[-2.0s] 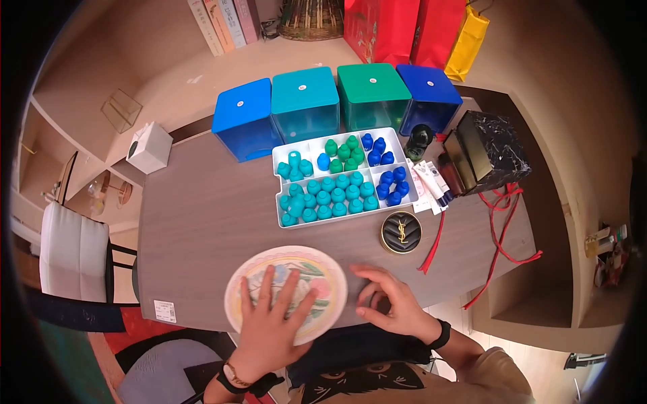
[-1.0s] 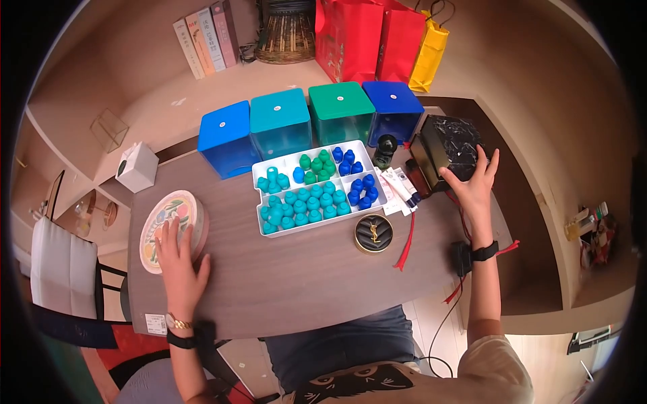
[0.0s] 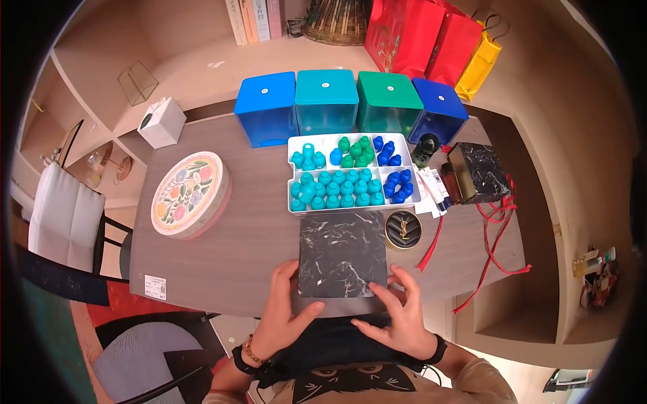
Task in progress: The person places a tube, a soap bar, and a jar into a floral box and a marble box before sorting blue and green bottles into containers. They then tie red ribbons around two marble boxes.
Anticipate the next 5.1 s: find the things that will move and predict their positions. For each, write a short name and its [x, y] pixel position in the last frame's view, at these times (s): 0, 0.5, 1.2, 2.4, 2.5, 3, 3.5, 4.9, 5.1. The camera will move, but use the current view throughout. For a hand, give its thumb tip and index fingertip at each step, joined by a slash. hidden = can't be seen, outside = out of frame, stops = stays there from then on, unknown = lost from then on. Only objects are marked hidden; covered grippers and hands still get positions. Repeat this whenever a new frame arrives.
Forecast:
black marble box: [342, 255] [341, 269] [340, 264] [332, 253] [332, 254] [334, 253] stops
white tube with navy cap: [432, 189] [432, 189] [432, 189] [367, 256] [346, 272] [328, 264] [332, 260] stops
pink hand cream tube: [429, 199] [429, 199] [429, 199] [429, 199] [429, 199] [429, 199] [429, 199] [449, 219] [427, 212]
left hand: [324, 304]/[304, 266] [318, 314]/[297, 282] [320, 250]/[330, 222] [314, 225]/[322, 213] [314, 227]/[323, 213] [315, 226]/[323, 217] stops
right hand: [355, 322]/[374, 282] [361, 318]/[372, 284] [449, 252]/[432, 191] [378, 264]/[376, 256] [359, 280]/[355, 274] [349, 271]/[334, 260] [429, 186]/[427, 167] [446, 210]/[443, 196] [451, 237]/[450, 229]

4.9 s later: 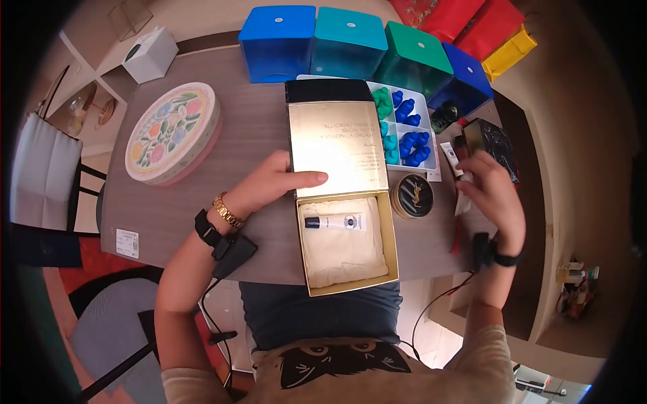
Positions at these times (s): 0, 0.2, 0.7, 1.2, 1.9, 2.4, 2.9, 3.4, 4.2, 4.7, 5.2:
pink hand cream tube: [464, 195] [457, 183] [339, 239] stops
amber bottle with black cap: [462, 149] [462, 149] [462, 149] [462, 149] [462, 149] [460, 149] [363, 260] [333, 259] [342, 256] stops
right hand: [464, 185]/[462, 169] [480, 217]/[483, 208] [381, 254]/[365, 242] [418, 203]/[437, 167] [453, 181]/[468, 165] [468, 148]/[469, 136] [381, 270]/[363, 242] [349, 267]/[333, 250] [457, 181]/[463, 169] [441, 177]/[451, 165] [430, 176]/[440, 154]

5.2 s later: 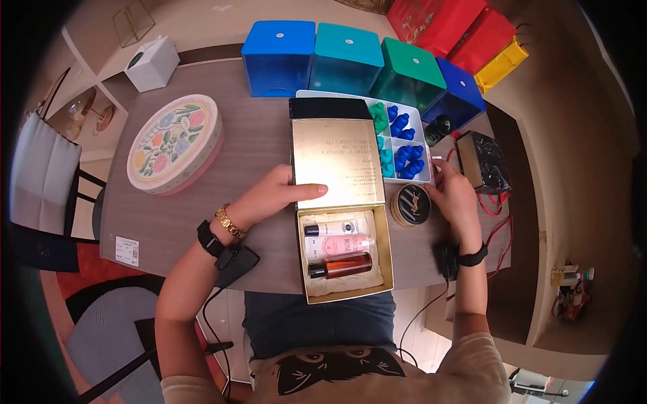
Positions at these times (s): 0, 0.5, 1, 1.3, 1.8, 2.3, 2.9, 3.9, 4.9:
amber bottle with black cap: [342, 267] [342, 267] [342, 267] [342, 267] [342, 267] [342, 267] [342, 267] [338, 256] [334, 254]
green bottle with round black cap: [437, 130] [437, 130] [437, 130] [441, 134] [418, 234] [349, 286] [341, 285] [337, 278] [337, 278]
right hand: [425, 188]/[433, 166] [441, 174]/[443, 157] [446, 144]/[453, 115] [438, 139]/[448, 119] [418, 254]/[442, 221] [357, 304]/[366, 273] [348, 301]/[354, 271] [360, 270]/[362, 253] [366, 235]/[363, 225]

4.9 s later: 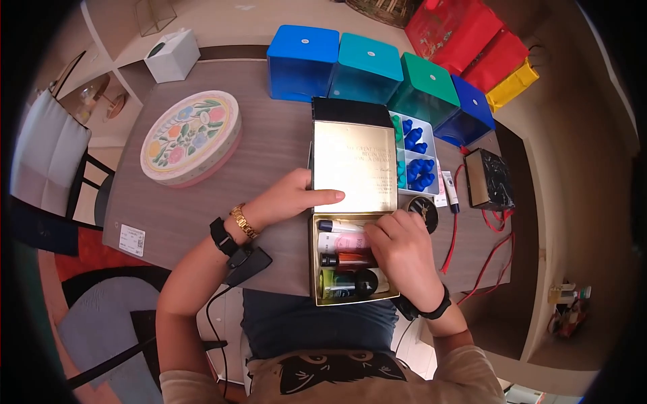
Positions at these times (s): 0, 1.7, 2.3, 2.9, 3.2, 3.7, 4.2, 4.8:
black marble box: [355, 232] [354, 232] [356, 230] [374, 267] [366, 259] [343, 258] [178, 120] [208, 125]
left hand: [343, 196]/[345, 189] [344, 199]/[346, 190] [343, 200]/[348, 182] [324, 260]/[352, 251] [312, 308]/[339, 282] [320, 307]/[311, 259] [182, 175]/[148, 129] [164, 138]/[176, 118]
right hand: [377, 242]/[375, 232] [372, 243]/[369, 235] [380, 253]/[377, 238] [453, 266]/[429, 229] [404, 302]/[412, 245] [368, 304]/[379, 257] [213, 162]/[204, 89] [216, 148]/[254, 115]

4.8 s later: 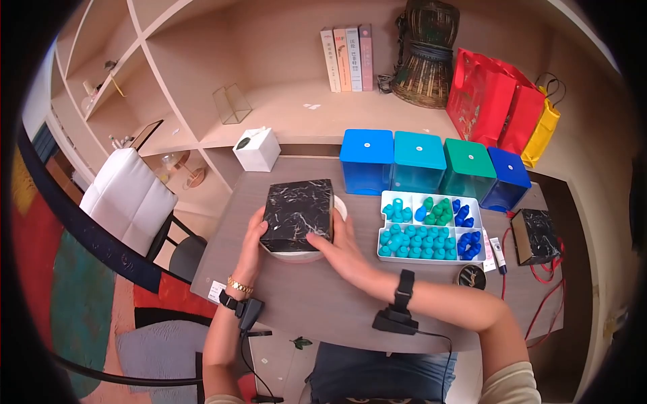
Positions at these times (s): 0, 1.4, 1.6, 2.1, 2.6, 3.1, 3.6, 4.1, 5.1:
black marble box: [298, 215] [324, 206] stops
black marble box: [535, 236] [550, 226] [523, 264] [408, 306] [413, 320] [417, 336] [412, 305] stops
white tube with navy cap: [498, 255] [498, 255] [498, 255] [498, 255] [498, 255] [498, 255] [497, 250] [501, 257] [408, 351]
left hand: [263, 221]/[270, 206] [348, 327]/[347, 309] [361, 333]/[357, 310] [393, 354]/[380, 299] [397, 368]/[401, 305] [376, 368]/[408, 315] [403, 263]/[406, 254] [405, 288]/[407, 260] [404, 288]/[407, 266]
right hand: [308, 234]/[333, 209] [546, 251]/[567, 231] [523, 319]/[549, 263] [402, 356]/[438, 306] [439, 338]/[454, 320] [457, 338]/[465, 313] [502, 265]/[508, 255] [503, 283]/[507, 268] [490, 267]/[500, 246]

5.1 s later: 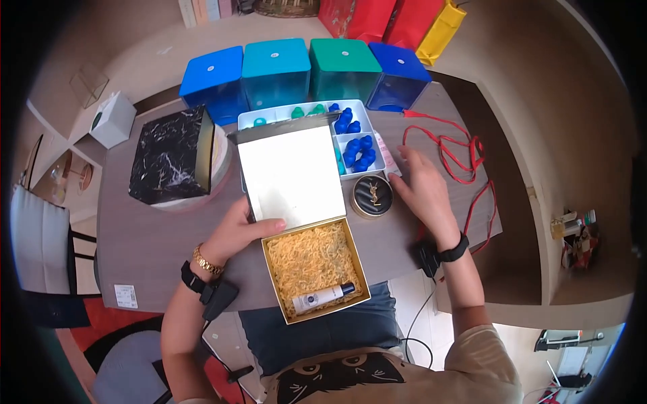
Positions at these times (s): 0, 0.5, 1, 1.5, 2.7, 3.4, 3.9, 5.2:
black marble box: [309, 246] [310, 248] [311, 246] [311, 247] [309, 244] [317, 269] [303, 275] [153, 145]
pink hand cream tube: [387, 157] [396, 153] [310, 270] [300, 277] [300, 277] hidden hidden hidden
round black and gold compact: [372, 196] [372, 196] [372, 196] [372, 196] [317, 250] hidden hidden hidden
left hand: [284, 226]/[285, 196] [284, 225]/[285, 195] [286, 225]/[286, 194] [285, 225]/[285, 192] [285, 229]/[288, 203] [281, 326]/[297, 296] [295, 324]/[255, 262] [255, 217]/[257, 205]
right hand: [394, 176]/[402, 150] [404, 173]/[407, 160] [345, 274]/[326, 257] [369, 215]/[376, 179] [317, 279]/[315, 245] [367, 278]/[366, 227] [333, 319]/[332, 243] [368, 170]/[378, 145]

